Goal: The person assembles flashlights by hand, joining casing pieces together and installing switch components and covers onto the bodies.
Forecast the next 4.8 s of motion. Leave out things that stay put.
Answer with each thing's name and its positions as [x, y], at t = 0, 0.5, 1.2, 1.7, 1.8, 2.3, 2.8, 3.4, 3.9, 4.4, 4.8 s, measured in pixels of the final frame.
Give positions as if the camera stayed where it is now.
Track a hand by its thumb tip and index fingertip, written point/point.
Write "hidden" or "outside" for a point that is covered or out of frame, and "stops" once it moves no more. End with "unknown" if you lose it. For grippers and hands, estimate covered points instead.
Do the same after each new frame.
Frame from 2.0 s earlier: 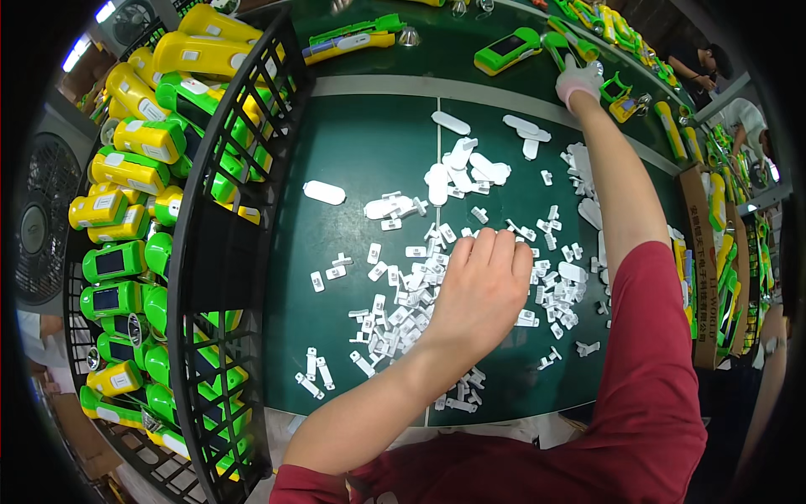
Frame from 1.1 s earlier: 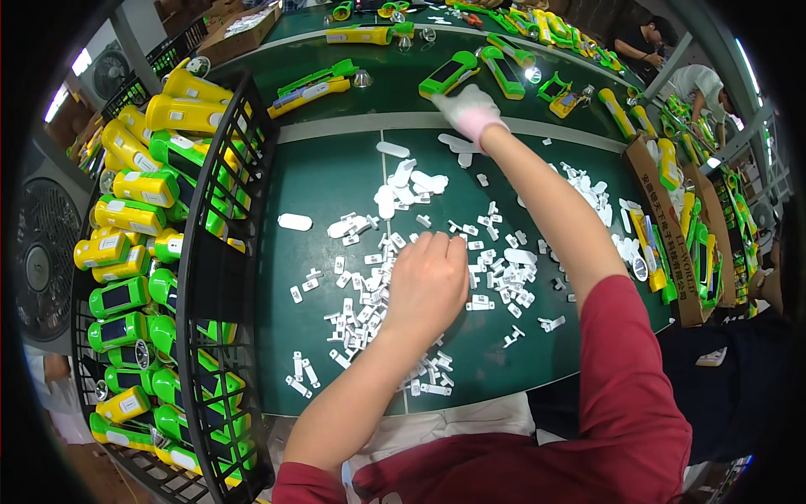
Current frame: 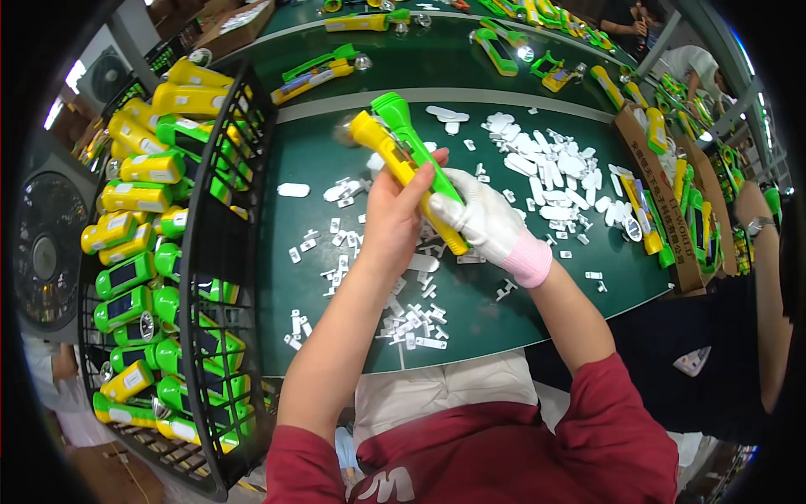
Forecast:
green and yellow flashlight: [409, 164] [410, 173] [374, 210] [379, 179] [375, 174] [365, 175] [408, 178] [449, 207] [448, 210] [447, 203] [457, 220]
white oval cover: [440, 111] [440, 111] [440, 111] [440, 111] [440, 111] [437, 111] [446, 133] [464, 199] [466, 206] [459, 187] [468, 207]
left hand: [428, 164]/[428, 150] [439, 176]/[446, 153] [380, 262]/[393, 199] [372, 155]/[382, 154] [367, 150]/[380, 151] [372, 157]/[370, 157] [429, 170]/[411, 153] [473, 219]/[458, 180] [473, 232]/[453, 177] [455, 196]/[452, 164] [476, 213]/[473, 199]
right hand: [426, 198]/[433, 177] [431, 211]/[441, 160] [414, 303]/[406, 259] [493, 187]/[493, 186] [500, 177]/[498, 173] [434, 107]/[444, 113] [448, 127]/[444, 142] [467, 204]/[465, 193] [468, 210]/[467, 196] [453, 196]/[467, 129] [484, 167]/[481, 160]

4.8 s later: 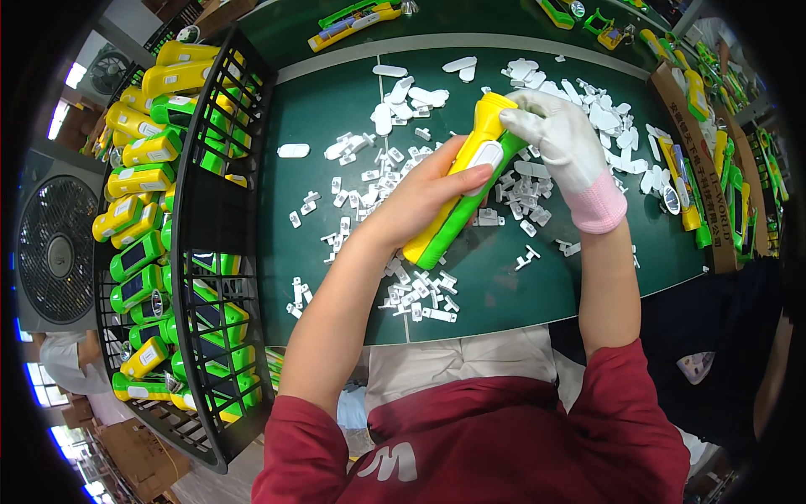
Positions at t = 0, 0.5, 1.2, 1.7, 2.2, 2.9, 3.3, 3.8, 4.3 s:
green and yellow flashlight: [470, 176] [464, 169] [476, 177] [444, 163] [492, 137] [470, 140] [472, 160] [445, 161] [459, 171]
white oval cover: [482, 161] [475, 150] [479, 170] [444, 138] hidden hidden hidden [472, 139] hidden
left hand: [491, 169]/[491, 153] [483, 154]/[485, 135] [483, 182]/[501, 180] [453, 140]/[471, 151] [491, 184]/[455, 119] [470, 177]/[448, 119] [490, 177]/[451, 141] [431, 125]/[480, 136] [466, 150]/[492, 153]
right hand: [500, 115]/[499, 108] [506, 90]/[497, 73] [524, 84]/[500, 88] [512, 89]/[490, 141] [483, 154]/[481, 92] [529, 82]/[493, 91] [477, 110]/[472, 108] [544, 65]/[515, 100] [486, 96]/[469, 102]

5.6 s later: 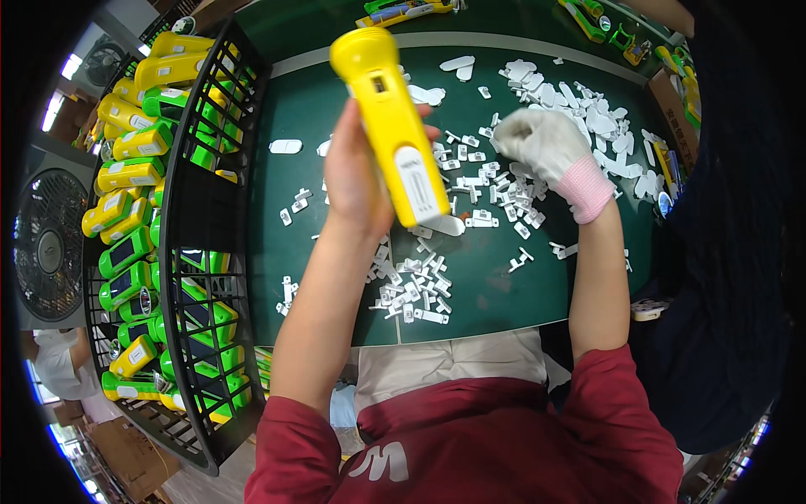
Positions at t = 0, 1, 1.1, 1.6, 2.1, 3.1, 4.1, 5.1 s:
green and yellow flashlight: [390, 130] [426, 143] [428, 141] [423, 143] [407, 138] [418, 132] [451, 152] [452, 163]
white oval cover: hidden [398, 132] [400, 130] [393, 132] [379, 129] [393, 129] [433, 138] [432, 144]
small white switch piece: hidden [489, 130] [485, 133] [461, 133] [451, 140] [452, 137] [468, 134] hidden
left hand: [351, 102]/[404, 86] [463, 145]/[440, 121] [466, 143]/[440, 120] [455, 139]/[438, 119] [442, 137]/[414, 115] [457, 144]/[426, 113] [485, 179]/[454, 134] [487, 182]/[458, 141]
right hand: [503, 142]/[502, 144] [495, 122]/[491, 121] [494, 122]/[491, 119] [469, 133]/[467, 120] [466, 140]/[450, 125] [454, 136]/[455, 133] [466, 132]/[478, 123] [453, 134]/[457, 108]

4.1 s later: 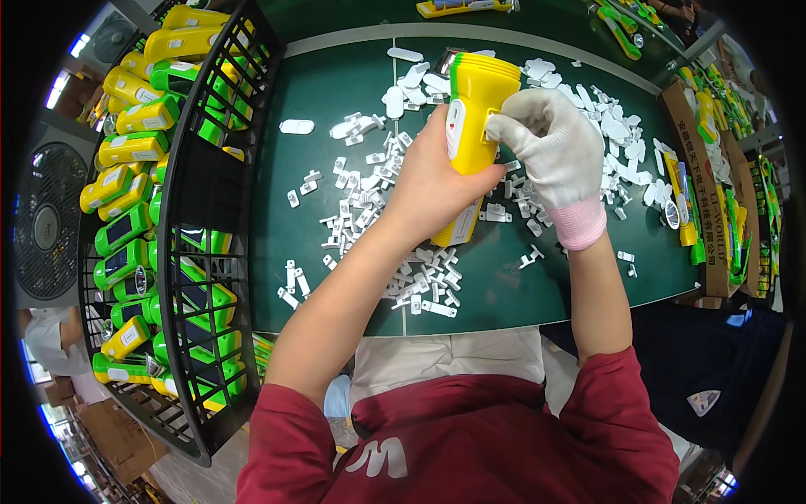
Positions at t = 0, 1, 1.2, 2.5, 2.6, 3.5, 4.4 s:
green and yellow flashlight: [470, 144] [469, 155] [470, 155] [413, 50] [422, 31] outside outside
yellow casing half with battery and reflector: [463, 5] [463, 5] [463, 5] [463, 5] [463, 5] [463, 5] outside
white oval cover: [453, 129] [452, 134] [452, 134] [415, 25] [423, 10] hidden hidden
left hand: [503, 173]/[473, 126] [505, 177]/[477, 134] [502, 176]/[477, 131] [405, 97]/[398, 84] [422, 106]/[404, 86] [478, 170]/[478, 144] [474, 169]/[480, 148]
right hand: [489, 125]/[500, 117] [475, 125]/[478, 100] [477, 119]/[478, 101] [417, 86]/[425, 67] [417, 67]/[433, 43] [507, 27]/outside [505, 27]/[476, 2]

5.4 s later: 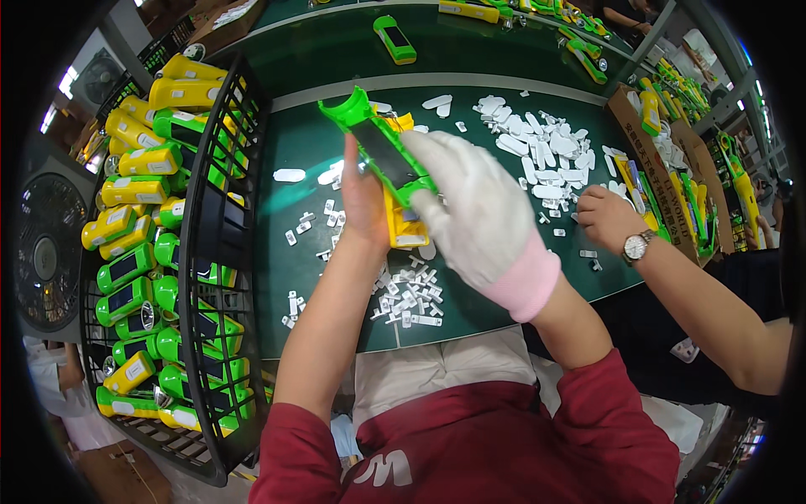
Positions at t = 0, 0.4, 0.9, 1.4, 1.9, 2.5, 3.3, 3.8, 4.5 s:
green casing half with solar panel: [380, 147] [361, 131] [400, 134] [419, 123] [396, 142] [393, 146] [397, 141] [392, 144] [367, 156]
yellow casing half with battery and reflector: [404, 202] [390, 183] [389, 178] [402, 181] [380, 170] [361, 159] [358, 159] [361, 156] [387, 157]
left hand: [344, 134]/[407, 127] [352, 133]/[410, 125] [382, 135]/[396, 129] [377, 134]/[408, 130] [357, 134]/[401, 129] [363, 130]/[397, 126] [392, 129]/[396, 124] [395, 134]/[391, 124] [334, 125]/[379, 113]
right hand: [427, 200]/[408, 152] [409, 163]/[413, 141] [420, 153]/[430, 141] [418, 178]/[441, 128] [409, 196]/[414, 141] [408, 202]/[406, 147] [407, 199]/[401, 140] [402, 215]/[405, 141] [407, 179]/[419, 162]

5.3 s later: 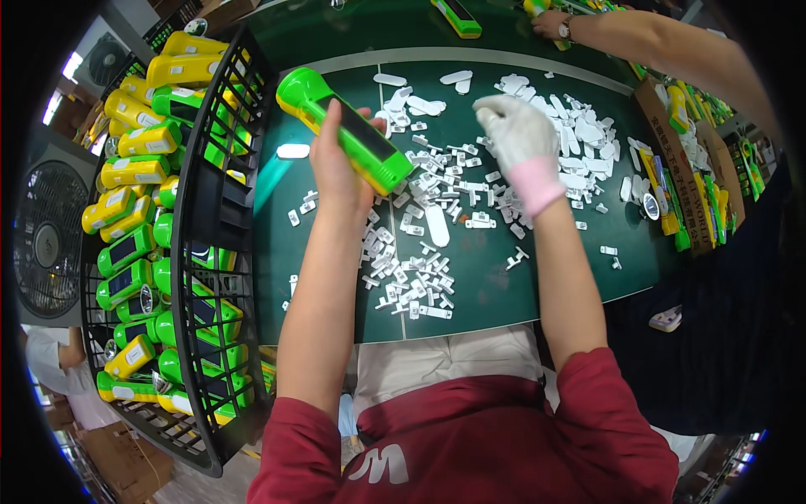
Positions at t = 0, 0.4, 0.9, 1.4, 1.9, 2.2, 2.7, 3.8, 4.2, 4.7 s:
green casing half with solar panel: [348, 130] [371, 119] [458, 141] [477, 177] [479, 186] [480, 190] [481, 193] [475, 192] [471, 165] [555, 150]
yellow casing half with battery and reflector: [338, 145] [357, 130] [437, 143] [459, 165] [461, 171] [464, 171] [463, 174] [460, 175] [450, 156] [497, 174]
white oval cover: [432, 107] [426, 102] [487, 133] [480, 160] [481, 168] [485, 170] [484, 170] [480, 168] [467, 144] hidden
left hand: [335, 105]/[357, 107] [358, 107]/[371, 107] [458, 147]/[449, 127] [481, 184]/[479, 149] [478, 191]/[484, 155] [480, 199]/[481, 153] [480, 200]/[484, 155] [486, 170]/[482, 163] [475, 148]/[458, 135] [491, 203]/[498, 130]
right hand: [480, 114]/[475, 110] [425, 107]/[434, 97] [494, 127]/[492, 122] [491, 161]/[484, 151] [491, 164]/[491, 155] [498, 164]/[496, 160] [496, 165]/[489, 157] [494, 125]/[495, 125] [493, 117]/[509, 99] [557, 113]/[506, 100]

